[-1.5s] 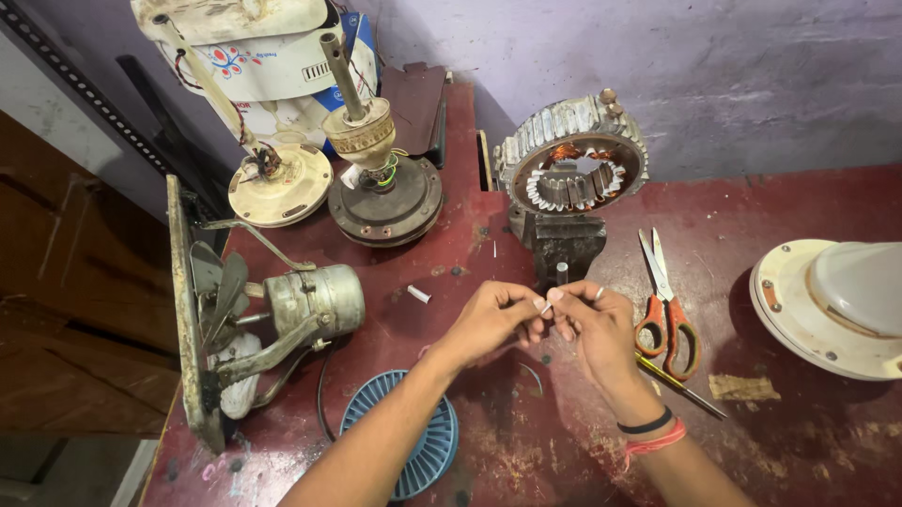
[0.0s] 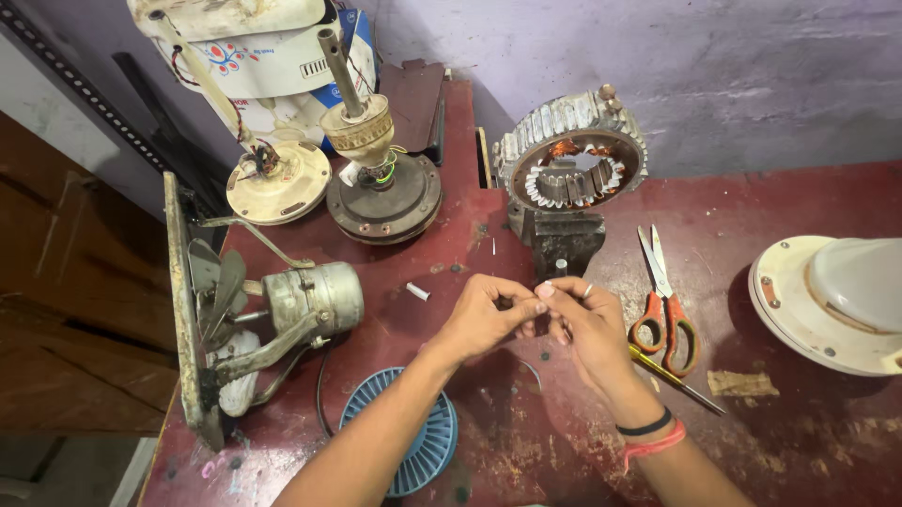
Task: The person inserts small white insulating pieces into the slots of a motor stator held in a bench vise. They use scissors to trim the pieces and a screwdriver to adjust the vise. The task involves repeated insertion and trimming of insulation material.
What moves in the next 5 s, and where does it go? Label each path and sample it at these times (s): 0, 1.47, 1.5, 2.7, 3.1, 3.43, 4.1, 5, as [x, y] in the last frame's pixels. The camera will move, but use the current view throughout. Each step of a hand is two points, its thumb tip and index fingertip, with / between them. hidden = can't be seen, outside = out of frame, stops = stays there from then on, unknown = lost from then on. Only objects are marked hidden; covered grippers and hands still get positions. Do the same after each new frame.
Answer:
small folded white insulation piece: hidden hidden hidden [541, 284] [578, 240] [599, 205] [599, 198] [596, 197]
left hand: [539, 305]/[541, 314] [542, 308]/[537, 323] [543, 309]/[537, 325] [529, 283]/[531, 290] [529, 286]/[532, 277] [532, 291]/[532, 280] [533, 295]/[533, 284] [534, 298]/[534, 285]
right hand: [549, 294]/[541, 294] [542, 283]/[547, 305] [543, 283]/[548, 306] [546, 292]/[544, 280] [584, 251]/[590, 239] [601, 216]/[608, 207] [604, 209]/[611, 205] [597, 207]/[604, 208]

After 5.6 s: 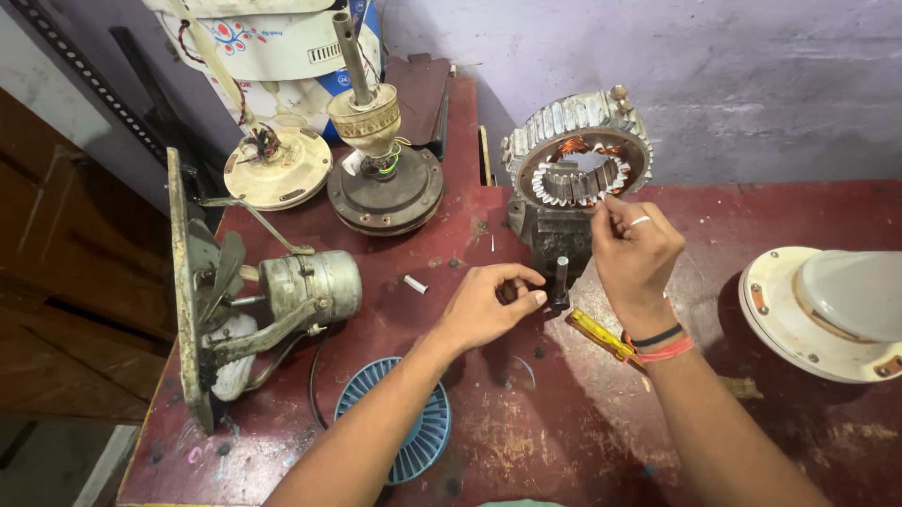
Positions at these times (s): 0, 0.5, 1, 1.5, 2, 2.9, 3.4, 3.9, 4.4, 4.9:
right hand: [600, 204]/[607, 200] [602, 205]/[607, 203] [607, 201]/[611, 202] [605, 199]/[610, 204] [597, 209]/[606, 198] [599, 208]/[685, 134] [600, 202]/[622, 146] [602, 207]/[603, 152] [606, 203]/[613, 152] [612, 197]/[628, 150]

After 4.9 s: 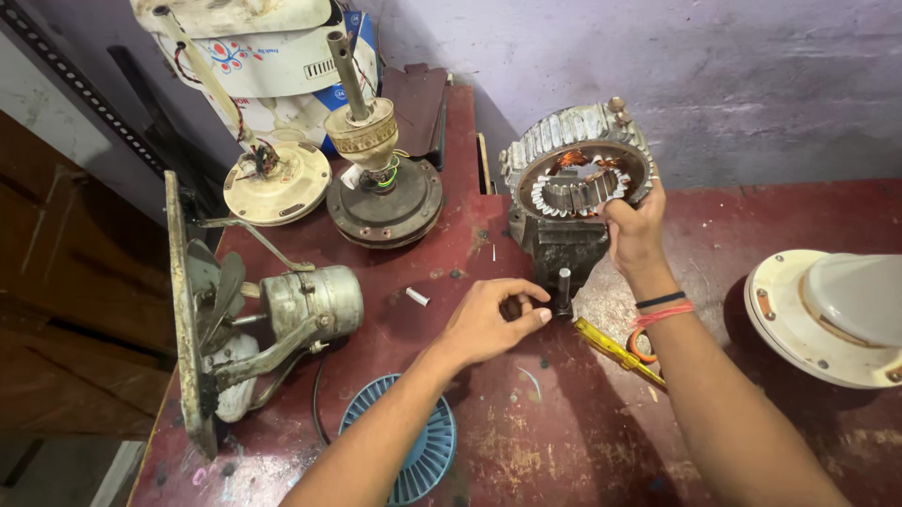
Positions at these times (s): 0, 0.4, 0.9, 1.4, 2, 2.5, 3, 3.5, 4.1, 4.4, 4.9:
small curled white insulation piece: [417, 296] [417, 296] [417, 296] [417, 296] [417, 296] [420, 290] [423, 284] [425, 279] [450, 282] [466, 284] [500, 288]
orange-handled scissors: [648, 327] [648, 327] [648, 327] [648, 327] [648, 327] [648, 327] [681, 320] [677, 318] [751, 274] [673, 335] [572, 282]
left hand: [546, 316]/[543, 300] [547, 320]/[544, 304] [547, 320]/[545, 306] [548, 322]/[546, 307] [544, 316]/[540, 302] [437, 256]/[431, 243] [417, 303]/[411, 283] [418, 300]/[420, 283] [435, 285]/[434, 275] [446, 265]/[452, 241] [494, 292]/[492, 256]
right hand: [607, 205]/[621, 158] [599, 211]/[603, 160] [599, 211]/[604, 166] [597, 213]/[602, 162] [596, 216]/[601, 168] [635, 273]/[644, 256] [649, 348]/[660, 337] [650, 342]/[683, 305] [700, 333]/[693, 279] [621, 405]/[585, 331] [532, 314]/[556, 271]

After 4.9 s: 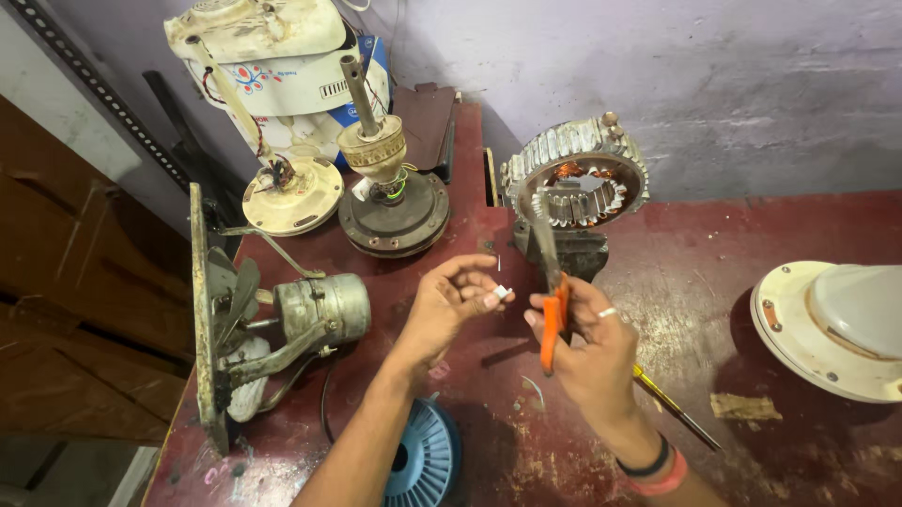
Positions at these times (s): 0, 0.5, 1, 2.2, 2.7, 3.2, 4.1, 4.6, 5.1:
orange-handled scissors: [555, 282] [531, 282] [559, 296] [535, 332] [534, 331] [527, 332] stops
left hand: [497, 297]/[495, 262] [514, 313]/[523, 301] [503, 295]/[507, 289] [502, 302]/[507, 287] [510, 300]/[512, 285] [508, 296]/[477, 291] [512, 300]/[482, 294] stops
right hand: [532, 319]/[556, 277] [523, 307]/[542, 271] [538, 353]/[564, 297] [524, 385]/[543, 335] [521, 384]/[542, 337] [524, 383]/[529, 355] [522, 388]/[528, 374] stops

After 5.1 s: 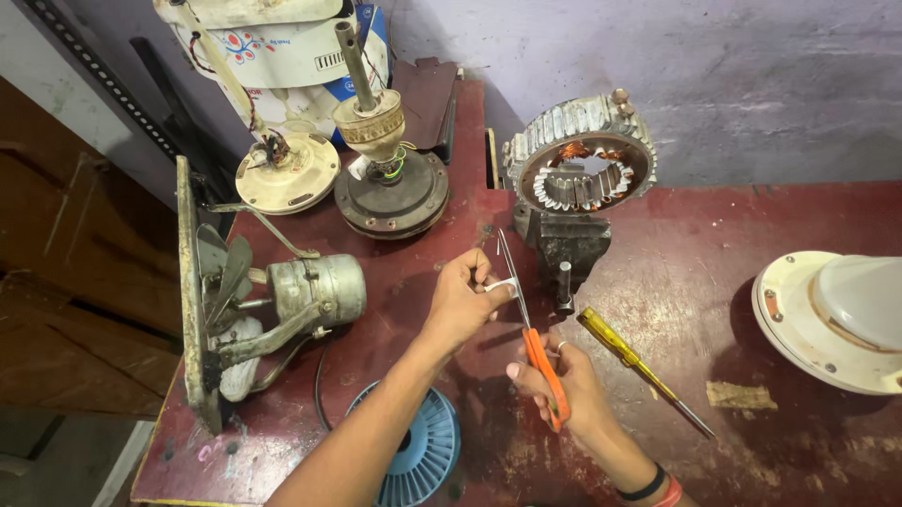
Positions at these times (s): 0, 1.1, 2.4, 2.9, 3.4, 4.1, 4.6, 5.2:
small curled white insulation piece: [503, 286] [504, 287] [493, 270] [492, 279] [490, 271] [485, 278] stops
orange-handled scissors: [526, 323] [525, 327] [512, 318] [509, 315] stops
left hand: [513, 288]/[480, 282] [513, 289]/[480, 282] [489, 271]/[483, 261] [490, 278]/[481, 262] [489, 275]/[487, 274] [486, 279]/[487, 284] stops
right hand: [512, 369]/[524, 357] [507, 376]/[521, 362] [500, 365]/[506, 343] [494, 357]/[502, 340] [494, 357]/[502, 338] [493, 358]/[497, 344] stops

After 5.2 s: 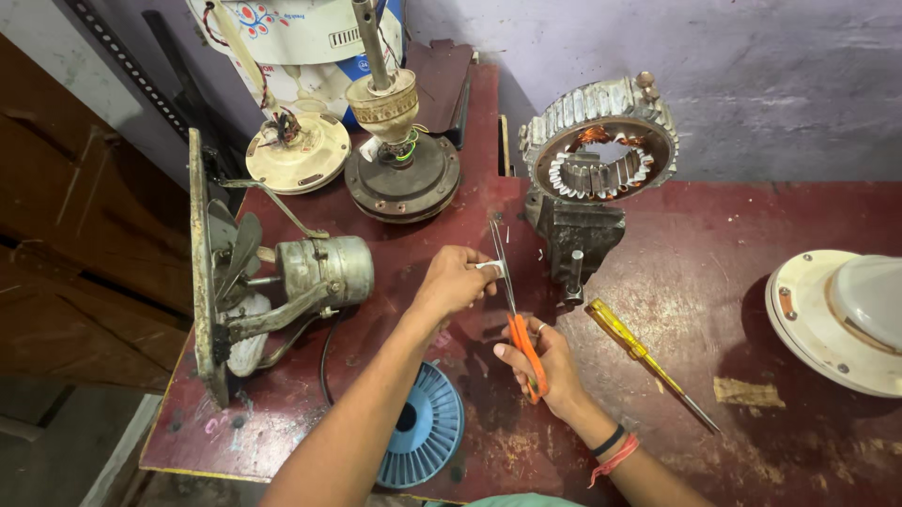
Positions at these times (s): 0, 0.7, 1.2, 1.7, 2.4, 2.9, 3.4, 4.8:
left hand: [495, 269]/[495, 274] [498, 271]/[498, 277] [498, 271]/[498, 276] [499, 270]/[499, 275] [499, 255]/[504, 254] [499, 258]/[500, 253] stops

